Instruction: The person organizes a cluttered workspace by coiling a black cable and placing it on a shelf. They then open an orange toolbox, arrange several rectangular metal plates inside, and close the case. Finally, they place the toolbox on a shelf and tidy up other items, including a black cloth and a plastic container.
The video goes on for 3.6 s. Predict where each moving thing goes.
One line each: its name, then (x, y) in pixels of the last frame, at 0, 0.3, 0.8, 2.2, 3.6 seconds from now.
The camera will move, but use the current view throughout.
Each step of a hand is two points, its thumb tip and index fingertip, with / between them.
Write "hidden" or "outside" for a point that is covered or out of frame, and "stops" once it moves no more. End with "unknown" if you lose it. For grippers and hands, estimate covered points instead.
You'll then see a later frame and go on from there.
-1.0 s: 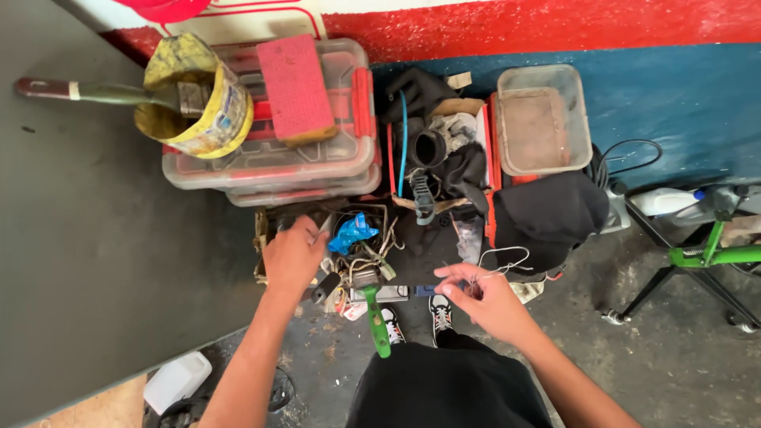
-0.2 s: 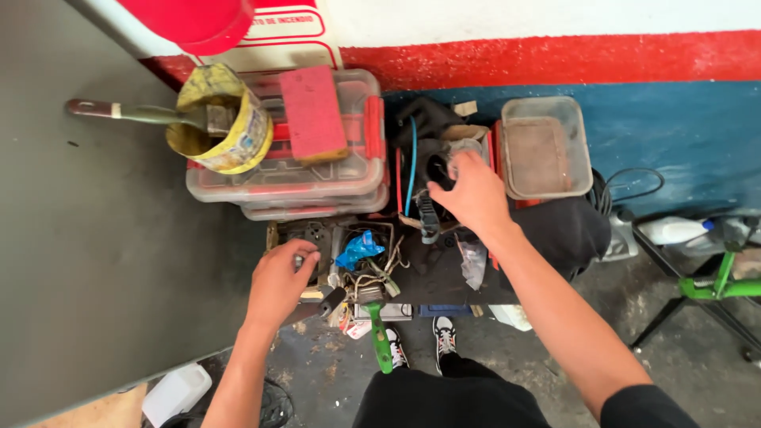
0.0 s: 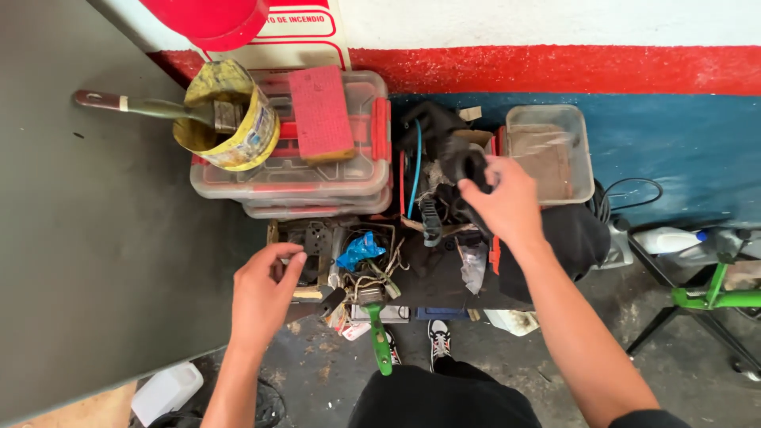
black rubber elbow hose: (466, 170) (479, 189) (470, 296) (460, 268) (460, 268)
thin white wire: (562, 212) (583, 186) (580, 300) hidden hidden
black angular plastic part: (430, 119) (430, 119) (416, 121) hidden (439, 255)
gray ribbed strap: (430, 221) (430, 221) (430, 221) (430, 221) (421, 207)
left hand: (301, 260)/(302, 252) (409, 261)/(420, 253) (446, 123)/(443, 122) (430, 278)/(429, 245) (404, 222)/(408, 208)
right hand: (462, 185)/(486, 183) (510, 207)/(544, 220) (496, 326)/(510, 294) (475, 319)/(482, 293) (478, 197)/(470, 151)

